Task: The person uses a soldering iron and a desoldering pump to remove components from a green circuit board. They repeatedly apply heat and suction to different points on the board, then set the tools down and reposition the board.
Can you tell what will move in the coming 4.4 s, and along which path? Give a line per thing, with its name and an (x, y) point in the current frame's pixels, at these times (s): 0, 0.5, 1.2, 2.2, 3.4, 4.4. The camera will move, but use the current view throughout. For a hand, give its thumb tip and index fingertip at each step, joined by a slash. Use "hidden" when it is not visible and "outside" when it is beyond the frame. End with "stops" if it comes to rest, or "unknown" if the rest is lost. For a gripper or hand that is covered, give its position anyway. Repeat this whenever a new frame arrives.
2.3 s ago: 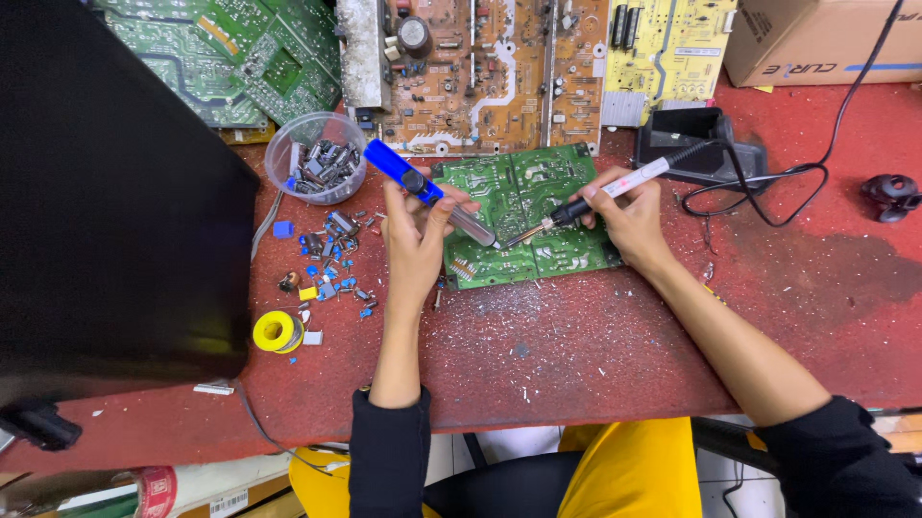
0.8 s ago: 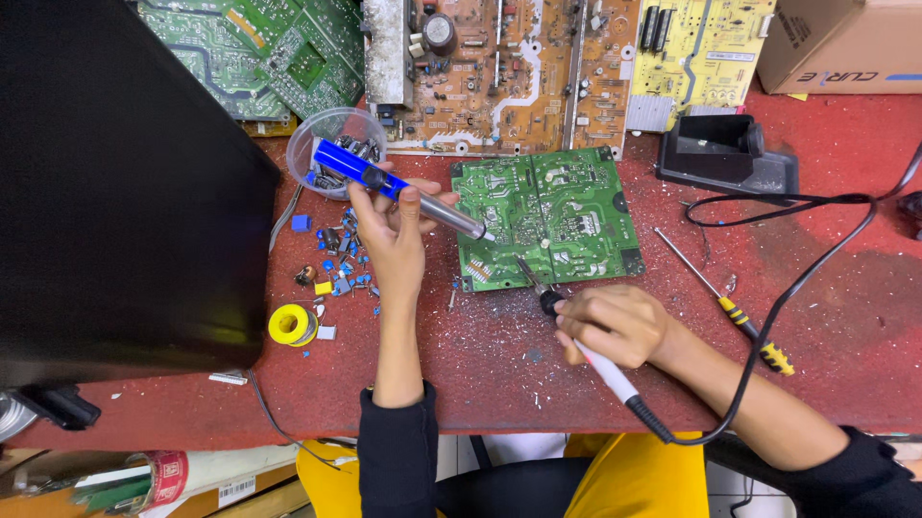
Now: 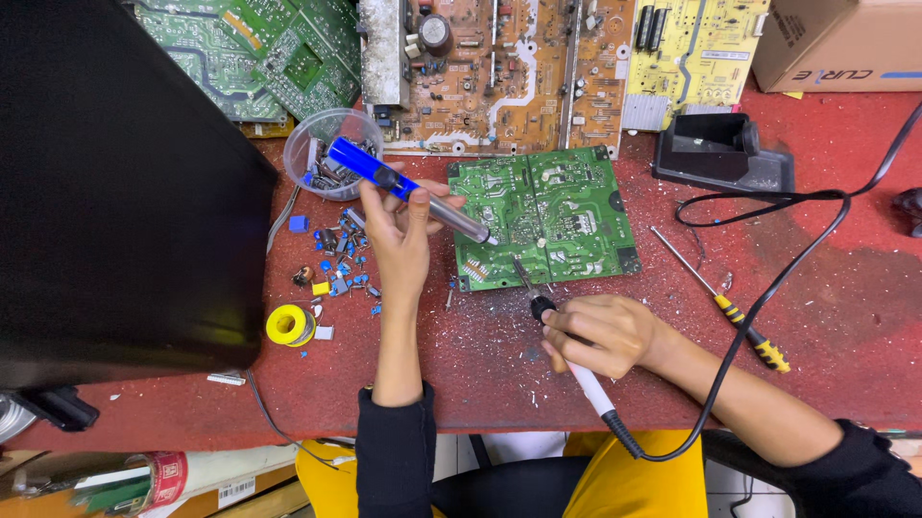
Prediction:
blue and silver desoldering pump: (412, 191) (456, 198) (346, 204) (368, 204) (375, 192) (416, 193)
white and black soldering iron: (568, 353) (642, 282) (626, 267) (622, 271) (628, 267) (630, 262)
left hand: (418, 189)/(403, 167) (475, 207)/(460, 174) (335, 196)/(345, 189) (335, 194)/(338, 195) (365, 194)/(361, 170) (418, 200)/(409, 167)
right hand: (546, 349)/(551, 338) (611, 261)/(616, 265) (594, 255)/(599, 263) (587, 265)/(595, 274) (603, 265)/(606, 258) (607, 259)/(611, 254)

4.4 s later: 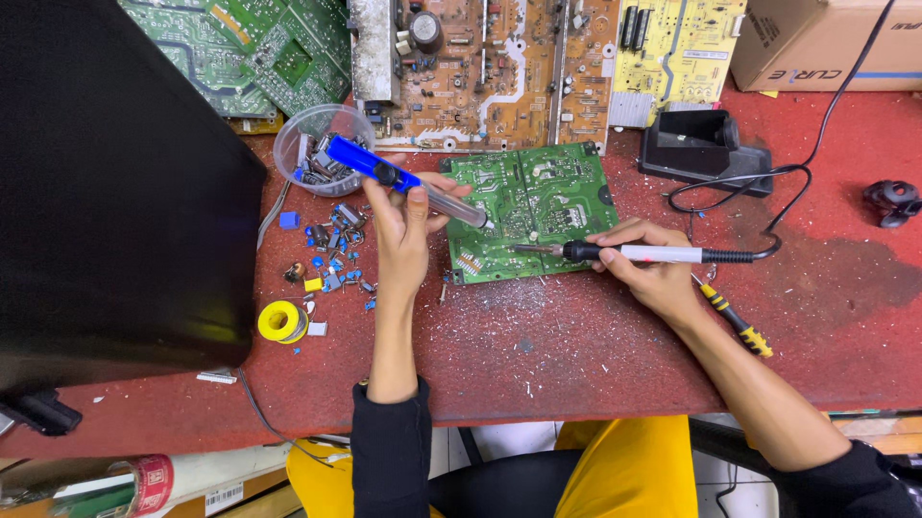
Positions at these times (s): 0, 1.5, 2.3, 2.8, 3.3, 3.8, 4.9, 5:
blue and silver desoldering pump: (411, 184) (418, 185) (432, 187) (437, 187) (449, 190) (470, 201) (351, 202) (348, 199)
white and black soldering iron: (619, 252) (618, 261) (615, 284) (629, 256) (633, 256) (628, 258) (606, 291) (606, 285)
left hand: (413, 191)/(403, 159) (416, 190)/(409, 158) (436, 190)/(433, 164) (443, 196)/(439, 163) (457, 203)/(452, 168) (482, 212)/(482, 186) (342, 201)/(335, 199) (342, 202)/(330, 192)
right hand: (597, 249)/(601, 245) (596, 258)/(597, 256) (585, 280)/(585, 279) (603, 248)/(604, 246) (603, 247)/(608, 244) (602, 249)/(604, 249) (579, 280)/(580, 283) (581, 272)/(583, 277)

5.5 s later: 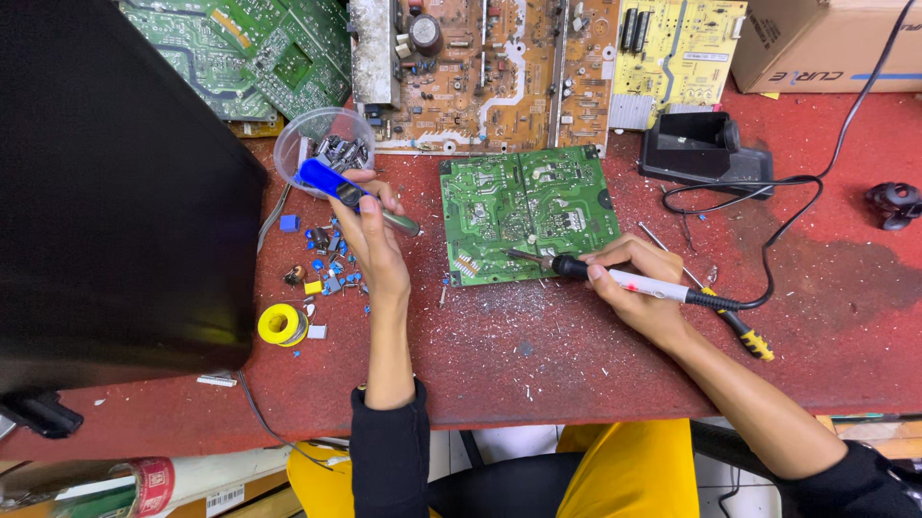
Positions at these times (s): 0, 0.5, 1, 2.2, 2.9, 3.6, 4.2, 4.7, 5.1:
white and black soldering iron: (612, 278) (645, 245) (627, 261) (624, 252) (624, 252) (628, 251) (623, 263) (623, 275) (622, 268)
left hand: (364, 198)/(369, 176) (359, 195)/(353, 170) (364, 190)/(352, 168) (357, 190)/(355, 171) (331, 195)/(369, 183) stops
right hand: (588, 263)/(591, 268) (629, 235)/(627, 236) (606, 256)/(608, 254) (605, 260)/(607, 242) (608, 258)/(608, 246) (607, 257)/(609, 247) (598, 267)/(601, 256) (594, 283)/(598, 275) (599, 270)/(598, 265)

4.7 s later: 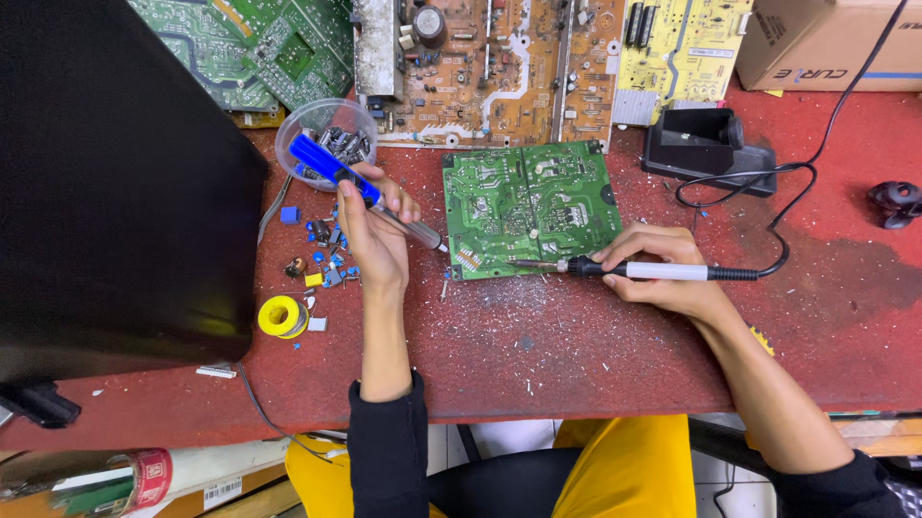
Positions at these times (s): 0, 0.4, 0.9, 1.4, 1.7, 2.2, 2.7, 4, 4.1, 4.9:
white and black soldering iron: (627, 269) (626, 261) (626, 249) (640, 242) (629, 247) (627, 247) (627, 263) (626, 263) (633, 258) (628, 265)
right hand: (597, 277)/(601, 269) (602, 263)/(601, 259) (599, 255)/(603, 243) (614, 243)/(616, 233) (605, 249)/(607, 239) (600, 252)/(603, 240) (597, 265)/(602, 258) (600, 260)/(604, 257) (606, 255)/(610, 250) (600, 263)/(604, 257)

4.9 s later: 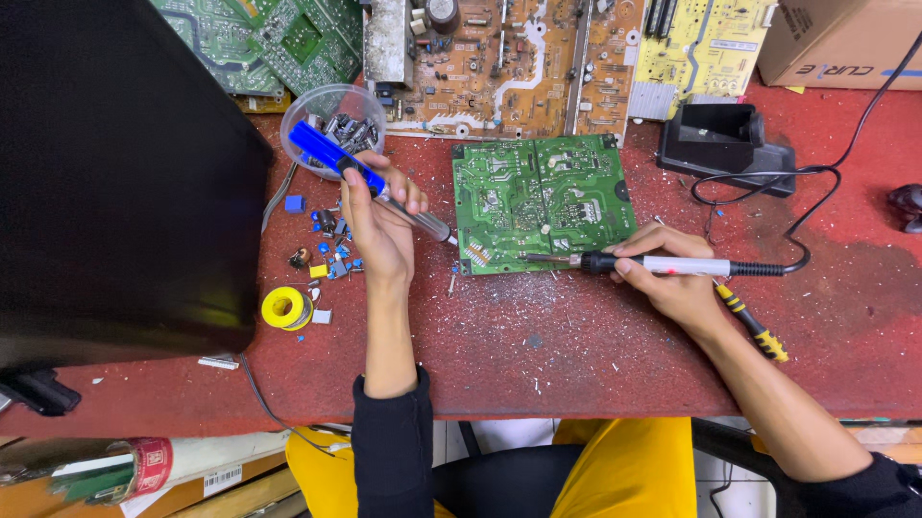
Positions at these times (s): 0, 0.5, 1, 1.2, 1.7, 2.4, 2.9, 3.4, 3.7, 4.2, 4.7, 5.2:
blue and silver desoldering pump: (372, 181) (376, 182) (377, 182) (377, 181) (377, 173) (481, 189) (490, 191) (391, 184) (367, 191) (358, 210) (349, 203) (355, 194)
white and black soldering iron: (643, 265) (620, 323) (626, 315) (636, 296) (633, 298) (667, 265) (670, 263) (648, 267) (640, 265) (641, 270) (641, 261) (641, 255)
left hand: (346, 173)/(384, 161) (351, 172)/(386, 163) (352, 171)/(387, 162) (352, 172)/(387, 162) (384, 166)/(382, 146) (499, 199)/(504, 169) (509, 204)/(517, 179) (428, 182)/(409, 164) (367, 204)/(401, 194) (324, 200)/(377, 211) (342, 194)/(332, 195) (346, 189)/(335, 165)
right hand: (613, 261)/(618, 255) (595, 314)/(594, 313) (601, 309)/(599, 306) (608, 289)/(607, 286) (604, 290)/(605, 290) (639, 252)/(641, 253) (641, 248)/(644, 251) (621, 260)/(622, 260) (615, 259)/(614, 259) (608, 265)/(612, 264) (619, 251)/(620, 254) (617, 246)/(618, 248)

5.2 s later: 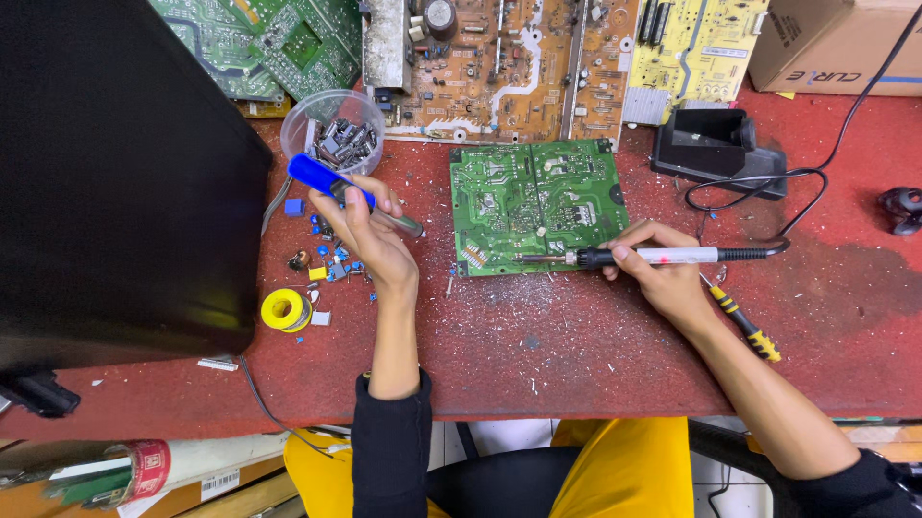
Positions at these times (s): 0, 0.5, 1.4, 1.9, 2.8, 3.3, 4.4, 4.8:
white and black soldering iron: (635, 256) (634, 270) (636, 269) (636, 275) (635, 250) (634, 247) (636, 260) (636, 262)
left hand: (345, 192)/(335, 169) (367, 187)/(363, 170) (370, 184)/(365, 172) stops
right hand: (612, 247)/(613, 250) (601, 268)/(608, 264) (603, 266)/(609, 264) (601, 274)/(607, 274) (610, 252)/(617, 246) (610, 253)/(611, 238) (612, 261)/(615, 251) (610, 261)/(613, 251)

